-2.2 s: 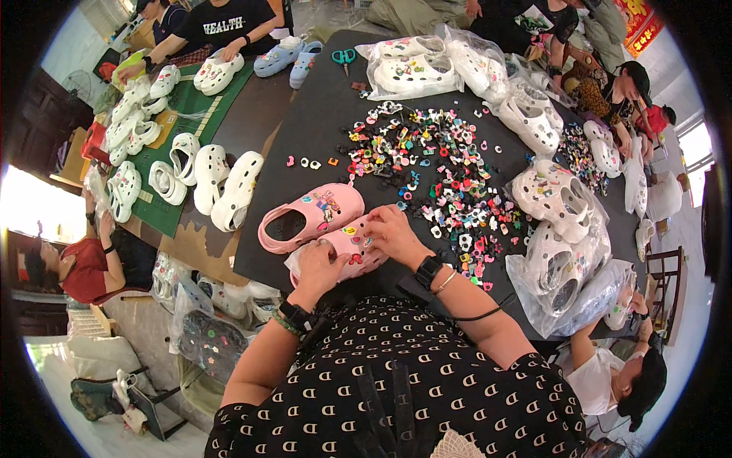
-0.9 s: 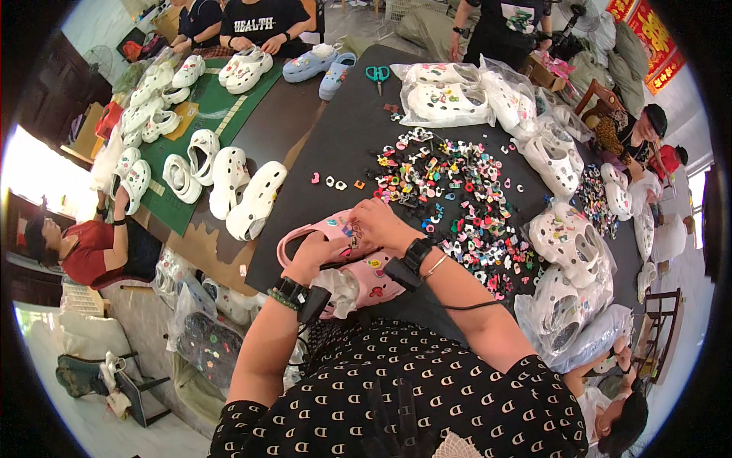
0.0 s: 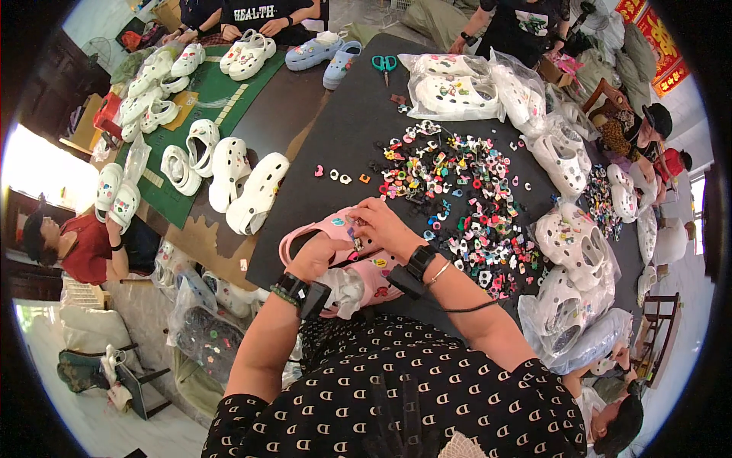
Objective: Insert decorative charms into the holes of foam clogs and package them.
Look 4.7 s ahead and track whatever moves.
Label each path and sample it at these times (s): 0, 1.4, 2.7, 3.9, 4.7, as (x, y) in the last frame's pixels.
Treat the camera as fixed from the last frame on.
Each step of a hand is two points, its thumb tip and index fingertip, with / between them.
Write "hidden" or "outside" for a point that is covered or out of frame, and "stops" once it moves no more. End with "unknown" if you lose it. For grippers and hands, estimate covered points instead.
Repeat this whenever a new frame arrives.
pink foam clog: (323, 237) (323, 242) (319, 232) (335, 234) (173, 203)
pink foam clog stuffed with plastic: (364, 282) (364, 282) (364, 282) (372, 270) (196, 165)
left hand: (350, 245)/(353, 239) (356, 258)/(360, 234) (350, 231)/(356, 224) (348, 258)/(340, 253) (199, 196)/(189, 192)
right hand: (360, 229)/(352, 216) (361, 227)/(347, 223) (351, 203)/(346, 205) (475, 246)/(483, 240) (452, 280)/(457, 273)

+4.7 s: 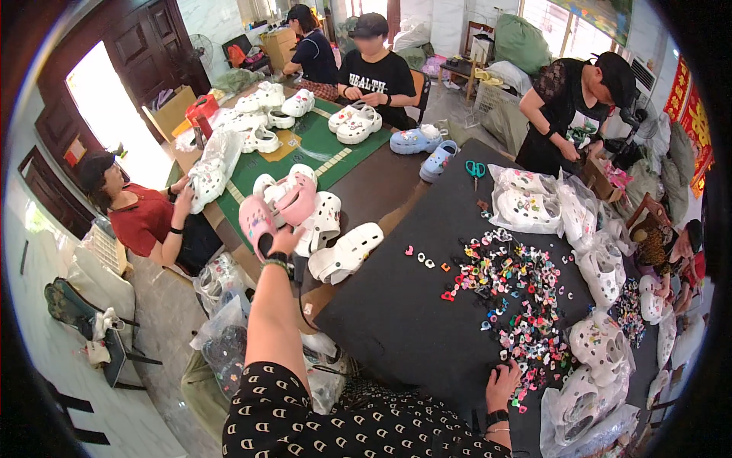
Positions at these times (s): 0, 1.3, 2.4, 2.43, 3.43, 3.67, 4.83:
pink foam clog: (257, 224) (246, 252) stops
translucent plastic bag: (225, 343) (225, 343) (235, 345) (228, 345) (416, 300) (469, 338) (462, 333)
black foam clog: (224, 364) hidden (224, 356) (218, 354) (380, 308) (450, 346) (439, 346)
black foam clog: (239, 347) hidden (253, 359) (247, 357) (418, 293) (477, 321) (461, 316)
left hand: (288, 230)/(276, 222) (314, 330)/(305, 315) (241, 351)/(225, 350) (239, 351)/(224, 350) (336, 307)/(347, 305) (419, 327)/(435, 329) (390, 322)/(398, 308)
right hand: (490, 369)/(496, 363) (510, 387)/(514, 377) (463, 366)/(462, 360) (462, 365)/(461, 360) (485, 369)/(486, 363) (488, 377)/(489, 373) (457, 353)/(474, 330)

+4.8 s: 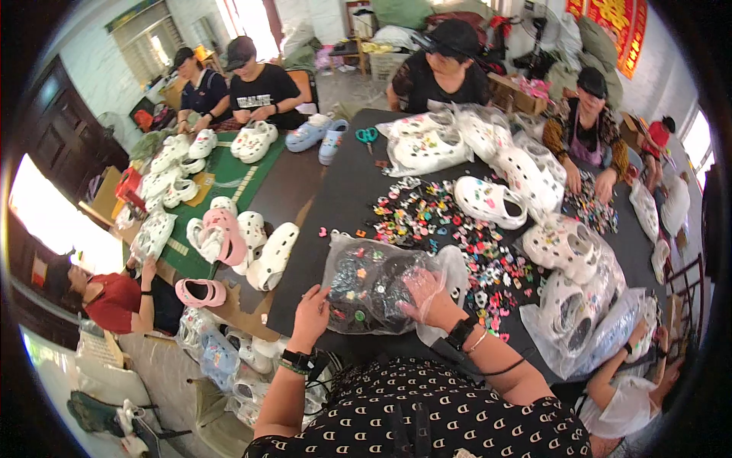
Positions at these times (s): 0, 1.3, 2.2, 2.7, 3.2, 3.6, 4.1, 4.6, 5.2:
translucent plastic bag: (391, 286) (385, 285) (325, 290) (205, 283) (182, 282) (276, 290) (388, 277) (367, 268) (337, 293)
black foam clog: (375, 307) (370, 307) (399, 324) (394, 294) (367, 308) (373, 331) (373, 331) hidden hidden
black foam clog: (387, 271) (383, 267) (416, 272) (426, 255) (395, 270) (385, 267) stops
left hand: (325, 302)/(327, 287) (327, 285)/(324, 287) (260, 283)/(263, 283) (157, 307)/(162, 300) (157, 305)/(161, 303) (251, 298)/(257, 273) (348, 307)/(346, 296) (356, 301)/(372, 286) (323, 300)/(329, 285)
right hand: (399, 307)/(406, 279) (410, 299)/(407, 288) (452, 308)/(453, 296) (440, 299)/(449, 288) (416, 308)/(417, 291) (381, 324)/(390, 239) (416, 261)/(411, 246) (376, 317)/(371, 285) (377, 326)/(382, 269)

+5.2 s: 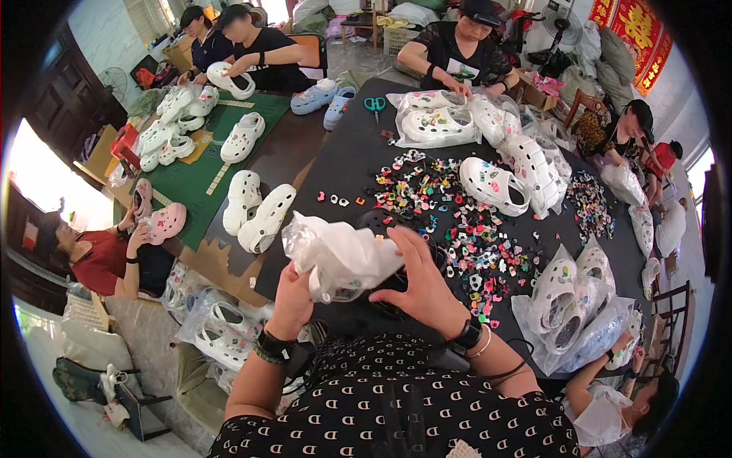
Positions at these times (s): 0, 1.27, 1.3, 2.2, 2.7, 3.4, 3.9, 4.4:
translucent plastic bag: (339, 259) (394, 288) (394, 289) (383, 286) (382, 291) (388, 285) (368, 282) (328, 249)
black foam clog: hidden (354, 269) (353, 269) (358, 272) (358, 275) (362, 276) (354, 265) (351, 235)
black foam clog: (387, 232) (387, 232) (387, 232) (387, 232) (387, 232) (387, 232) (402, 247) (384, 276)
left hand: (321, 265)/(328, 251) (374, 299)/(358, 260) (374, 298)/(358, 260) (376, 301)/(356, 258) (376, 303)/(332, 254) (383, 302)/(328, 269) (360, 284)/(328, 246) (317, 242)/(336, 221)
right hand: (376, 298)/(388, 238) (406, 310)/(398, 284) (407, 311)/(399, 285) (400, 299)/(390, 274) (392, 280)/(369, 258) (408, 265)/(405, 244) (428, 268)/(433, 260) (363, 339)/(362, 313)

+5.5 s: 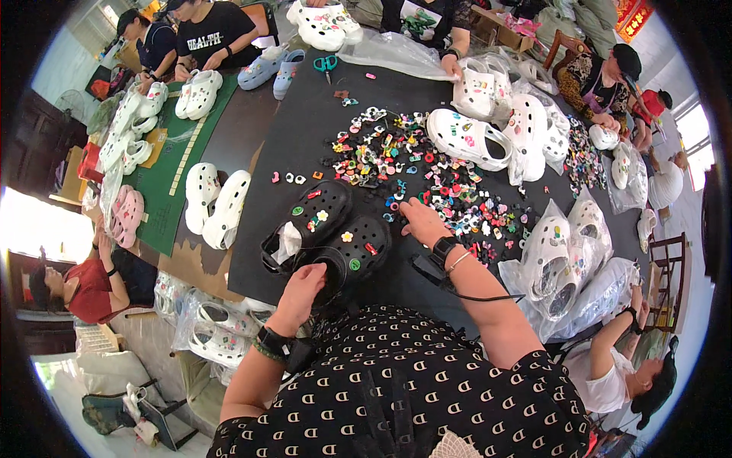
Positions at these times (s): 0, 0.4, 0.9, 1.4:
small dark charm: hidden (406, 214) (368, 235) hidden
left hand: (324, 266)/(328, 267) (355, 249)/(364, 246) stops
right hand: (407, 231)/(405, 211) (406, 218)/(409, 212) (369, 239)/(371, 231) (368, 230)/(367, 228)

